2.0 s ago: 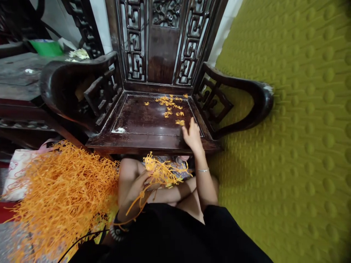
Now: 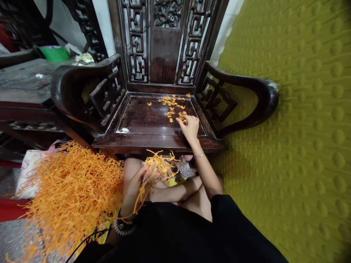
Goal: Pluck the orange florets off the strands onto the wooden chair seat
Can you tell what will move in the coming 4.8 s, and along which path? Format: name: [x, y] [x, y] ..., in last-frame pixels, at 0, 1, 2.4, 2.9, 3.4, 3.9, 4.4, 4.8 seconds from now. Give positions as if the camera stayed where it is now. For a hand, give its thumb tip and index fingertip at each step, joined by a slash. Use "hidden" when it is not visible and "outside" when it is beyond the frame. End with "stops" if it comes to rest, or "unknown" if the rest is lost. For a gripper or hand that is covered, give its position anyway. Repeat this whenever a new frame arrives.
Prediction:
orange floret strand bunch: [156, 168] [158, 176] [129, 172] [153, 170] [163, 173] [158, 173] [154, 168] [163, 173]
small orange floret: hidden [164, 168] [263, 163] [186, 121] stops
left hand: [148, 163]/[143, 180] [156, 167]/[149, 181] [125, 170]/[125, 189] [148, 169]/[137, 189] [156, 167]/[152, 184] [150, 172]/[141, 188] [148, 164]/[144, 180] [152, 173]/[146, 191]
right hand: [179, 119]/[180, 120] [156, 169]/[155, 171] [283, 156]/[252, 169] [182, 117]/[184, 119] [164, 162]/[165, 165] [179, 142]/[179, 148] [168, 152]/[159, 164] [177, 158]/[177, 165]

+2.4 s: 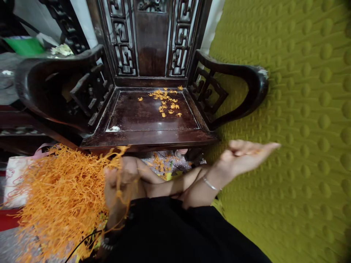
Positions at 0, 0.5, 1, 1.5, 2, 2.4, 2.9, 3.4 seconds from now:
orange floret strand bunch: [120, 172] [144, 168] [155, 170] [151, 170] [146, 165] [155, 170] [156, 185] [120, 145]
small orange floret: [253, 152] [178, 115] [178, 115] [178, 115] [178, 115] [178, 115] [178, 115] hidden
left hand: [114, 171]/[117, 189] [138, 168]/[129, 189] [148, 164]/[145, 182] [142, 170]/[134, 187] [141, 162]/[137, 178] [143, 171]/[139, 189] [142, 175]/[135, 194] [112, 149]/[118, 161]
right hand: [271, 144]/[242, 159] [172, 111]/[175, 112] [155, 159]/[157, 161] [169, 138]/[169, 143] [158, 148]/[150, 161] [167, 154]/[168, 161] unknown

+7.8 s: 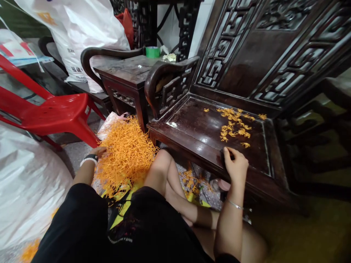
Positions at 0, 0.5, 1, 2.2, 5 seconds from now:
right hand: [226, 150]/[224, 150] [225, 149]/[223, 149] [225, 149]/[223, 150] [237, 152]/[234, 154] [196, 183]/[195, 182]

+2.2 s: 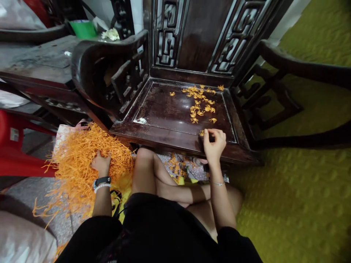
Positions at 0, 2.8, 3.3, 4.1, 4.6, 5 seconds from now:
branching strand with orange florets: [177, 166] [179, 168] [189, 179] [163, 181] [179, 188] [158, 201]
right hand: [207, 130]/[205, 133] [181, 167]/[180, 167] [207, 180]/[195, 179] [189, 252]/[188, 252] [177, 208]/[178, 203] [182, 216]/[178, 232]

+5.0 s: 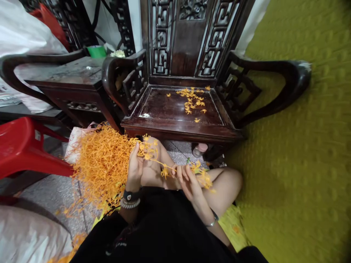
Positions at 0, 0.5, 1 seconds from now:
branching strand with orange florets: [167, 165] [173, 154] [201, 138]
left hand: [141, 146]/[144, 145] [147, 145]/[150, 145] [168, 160]/[173, 165]
right hand: [187, 165]/[185, 181] [189, 154]/[186, 163] [209, 143]/[203, 152]

